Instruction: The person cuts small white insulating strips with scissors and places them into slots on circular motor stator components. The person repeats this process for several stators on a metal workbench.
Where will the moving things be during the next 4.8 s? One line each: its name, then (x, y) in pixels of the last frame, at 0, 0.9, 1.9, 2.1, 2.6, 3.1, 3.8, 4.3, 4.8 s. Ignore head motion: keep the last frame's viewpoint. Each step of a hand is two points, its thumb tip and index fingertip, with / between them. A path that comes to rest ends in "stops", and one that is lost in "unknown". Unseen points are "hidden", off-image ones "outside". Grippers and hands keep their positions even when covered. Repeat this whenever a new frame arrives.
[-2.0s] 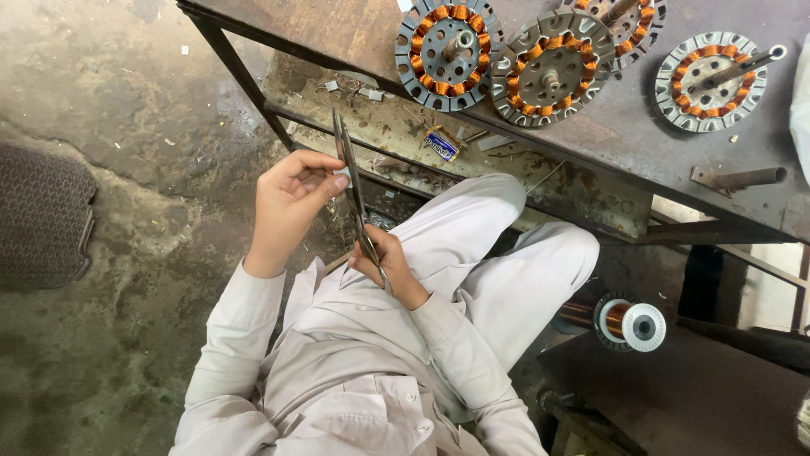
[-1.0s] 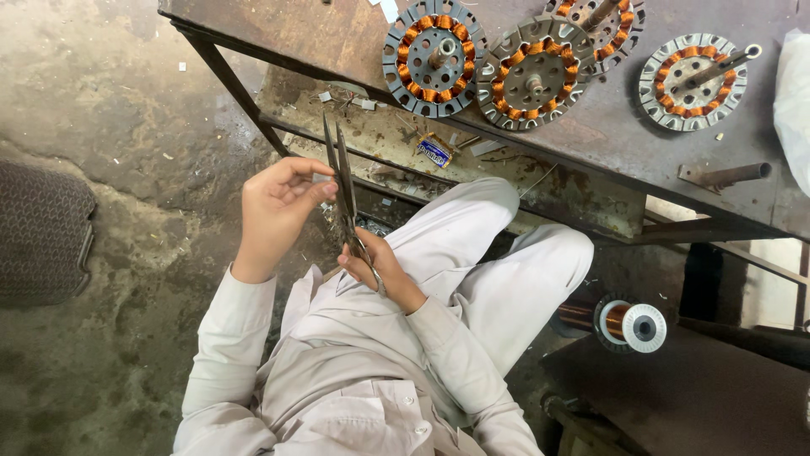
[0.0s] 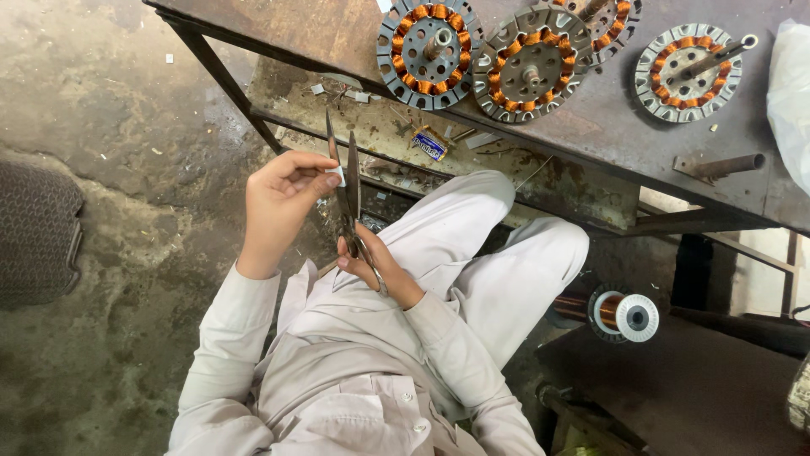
large metal scissors: (351, 223) (351, 224) (370, 251) (401, 313) (413, 322) stops
small white insulating strip: (337, 176) (336, 180) (271, 153) (277, 146) (423, 202) (426, 207) (422, 215) (406, 223) (463, 206)
left hand: (334, 180)/(330, 163) (330, 185)/(328, 170) (265, 155)/(253, 136) (272, 154)/(266, 145) (412, 208)/(416, 198) (416, 210)/(417, 201) (420, 214)/(414, 216) (381, 225)/(382, 218) (498, 95)/(510, 42)
right hand: (338, 262)/(336, 243) (340, 263)/(340, 249) (377, 270)/(386, 261) (443, 342)/(441, 318) (430, 204)/(430, 197) (431, 217)/(432, 208) (431, 209)/(428, 207) (436, 230)/(443, 218) (462, 216)/(466, 209)

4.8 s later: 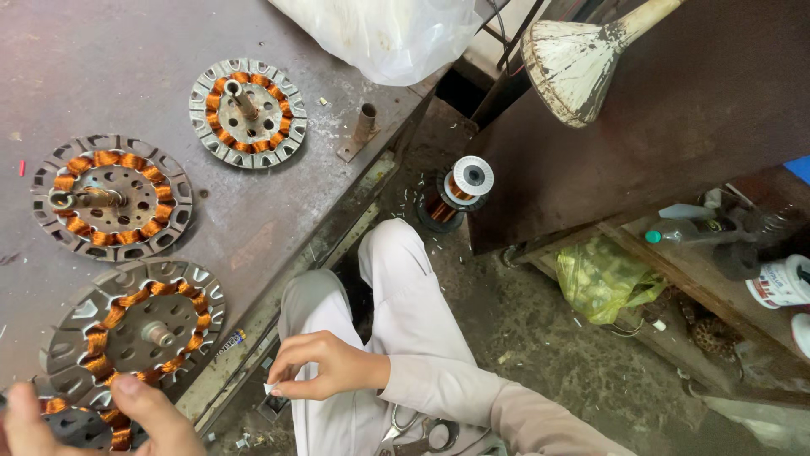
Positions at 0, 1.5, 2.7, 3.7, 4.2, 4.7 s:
copper-wound stator with white slot inserts: (142, 332) (209, 329) (183, 330) (182, 335) (186, 347) (202, 348)
small white insulating strip: (270, 389) (226, 327) (192, 326) (197, 326) (199, 342) hidden
left hand: (122, 395)/(36, 398) (229, 334)/(189, 327) (197, 335)/(162, 340) (211, 331)/(165, 328) (218, 349)/(169, 337) (235, 348)/(189, 345)
right hand: (281, 394)/(274, 384) (232, 333)/(234, 317) (216, 335)/(208, 324) (217, 337)/(194, 312) (215, 339)/(184, 323) (224, 336)/(212, 329)

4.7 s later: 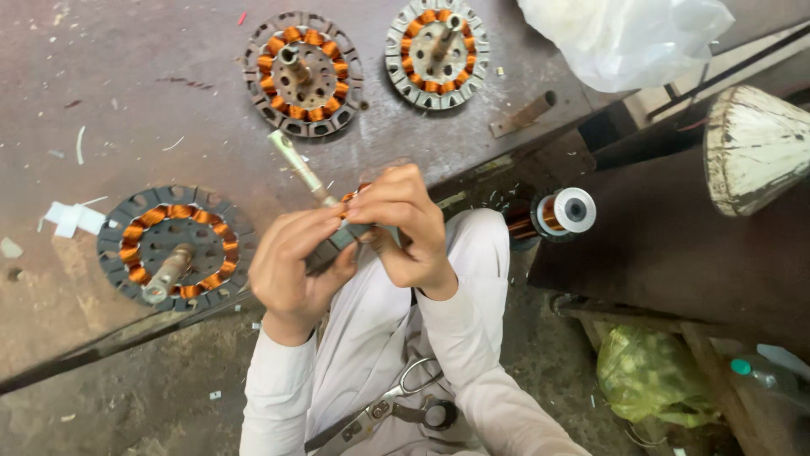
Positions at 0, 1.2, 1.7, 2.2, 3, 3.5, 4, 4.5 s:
large metal scissors: (381, 409) (381, 409) (381, 409) (381, 409) (380, 392) (316, 369) (295, 355) (241, 335)
copper-wound stator with white slot inserts: (344, 228) (290, 194) (283, 191) stops
small white insulating strip: hidden hidden hidden (77, 231) (74, 224) (56, 221) (10, 337) (164, 368)
left hand: (361, 242)/(329, 220) (257, 204)/(227, 171) (273, 296)/(254, 281) (88, 237)/(61, 222) (82, 229)/(64, 213) (48, 228)/(39, 207) (14, 331)/outside (167, 373)/(148, 369)
right hand: (355, 228)/(358, 216) outside outside (451, 424)/(426, 409) (427, 387)/(403, 379) (325, 421)/(334, 386) (311, 420)/(305, 389) (247, 392)/(251, 359)

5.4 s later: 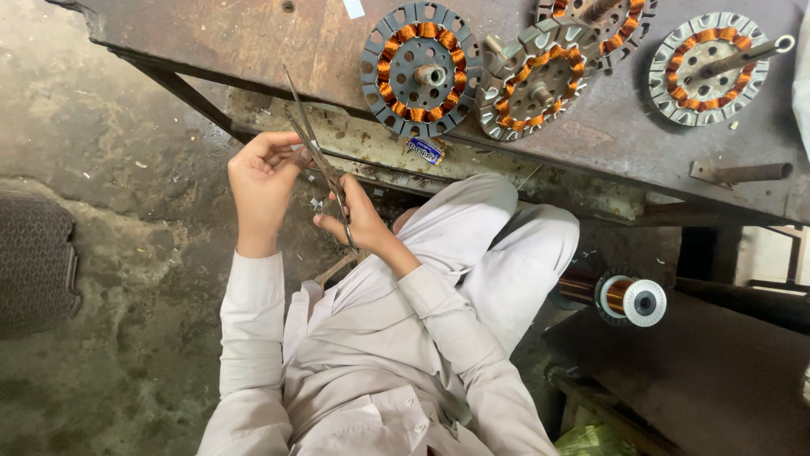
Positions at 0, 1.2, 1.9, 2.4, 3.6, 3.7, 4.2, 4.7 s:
large metal scissors: (330, 180) (329, 176) (334, 178) (321, 216) (328, 215) (328, 216) (338, 215) (347, 214)
small white insulating strip: (311, 147) (311, 145) (283, 151) (242, 156) (305, 175) (305, 177) (301, 186) (295, 185)
left hand: (304, 153)/(299, 137) (307, 151)/(299, 137) (297, 159)/(283, 138) (252, 160)/(239, 142) (301, 176)/(293, 158) (300, 178)/(292, 159) (299, 191)/(283, 164) (308, 187)/(292, 171)
right hand: (315, 221)/(334, 197) (329, 219)/(341, 203) (330, 212)/(341, 206) (317, 254)/(328, 249) (317, 258)/(325, 251) (318, 258)/(327, 253) (322, 247)/(333, 248) (331, 240)/(341, 245)

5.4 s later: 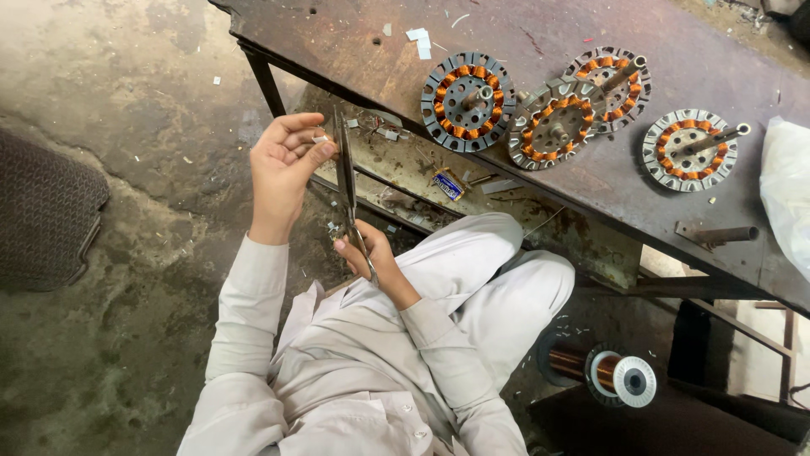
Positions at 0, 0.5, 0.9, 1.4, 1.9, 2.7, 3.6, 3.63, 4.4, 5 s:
large metal scissors: (349, 215) (353, 213) (353, 210) (351, 209) (353, 210) (354, 214) (353, 214) (353, 214) (355, 213) (421, 319)
small white insulating strip: (321, 139) (346, 156) (346, 157) (344, 155) (349, 159) (352, 161) (354, 164) (354, 164) (351, 173) (321, 149)
left hand: (327, 146)/(318, 126) (344, 160)/(339, 143) (344, 160)/(341, 144) (341, 157)/(339, 143) (346, 161)/(342, 146) (348, 161)/(344, 148) (349, 163)/(346, 150) (349, 164)/(346, 150) (346, 174)/(344, 160) (318, 156)/(312, 148)
right hand: (336, 243)/(344, 245) (342, 239)/(340, 236) (343, 235)/(340, 229) (335, 236)/(335, 233) (337, 239)/(337, 226) (338, 244)/(338, 229) (340, 245)/(338, 220) (339, 246)/(338, 222) (342, 243)/(348, 240) (436, 358)/(463, 343)

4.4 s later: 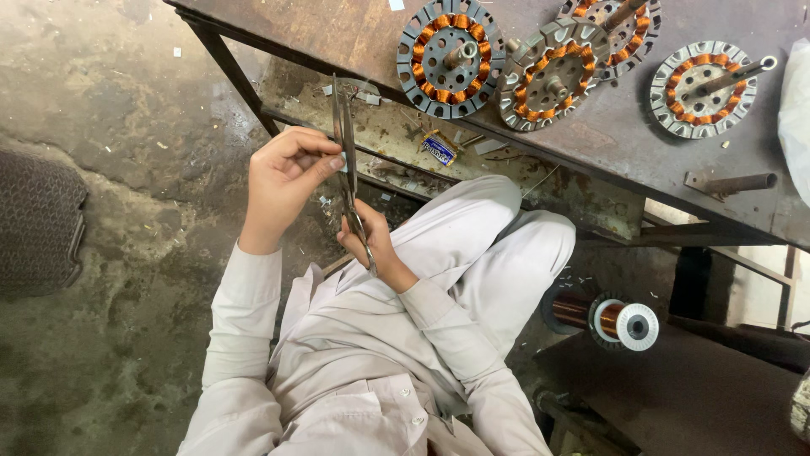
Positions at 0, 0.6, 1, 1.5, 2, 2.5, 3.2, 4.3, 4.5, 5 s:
large metal scissors: (351, 199) (429, 304) (433, 328) stops
copper-wound stator with white slot inserts: (551, 77) (551, 77) (551, 77) (551, 77) (551, 77) (551, 77) (551, 77) (571, 92) stops
small white insulating strip: (342, 162) (306, 137) (457, 227) (454, 243) (436, 255) (435, 250) (581, 60) (579, 64) (576, 62) hidden
left hand: (337, 163)/(333, 148) (304, 145)/(296, 137) (455, 228)/(459, 214) (447, 245)/(451, 237) (424, 255)/(426, 254) (421, 247)/(419, 241) (544, 120)/(547, 48) (541, 122)/(542, 59) (535, 105)/(536, 57) (525, 100)/(544, 60)
right hand: (340, 233)/(347, 228) (447, 342)/(474, 325) (475, 243)/(483, 232) (460, 253)/(460, 247) (450, 259)/(449, 255) (444, 257)/(452, 242) (577, 66)/(590, 56) (565, 82)/(592, 58) (568, 91)/(587, 68) (551, 100)/(565, 75)

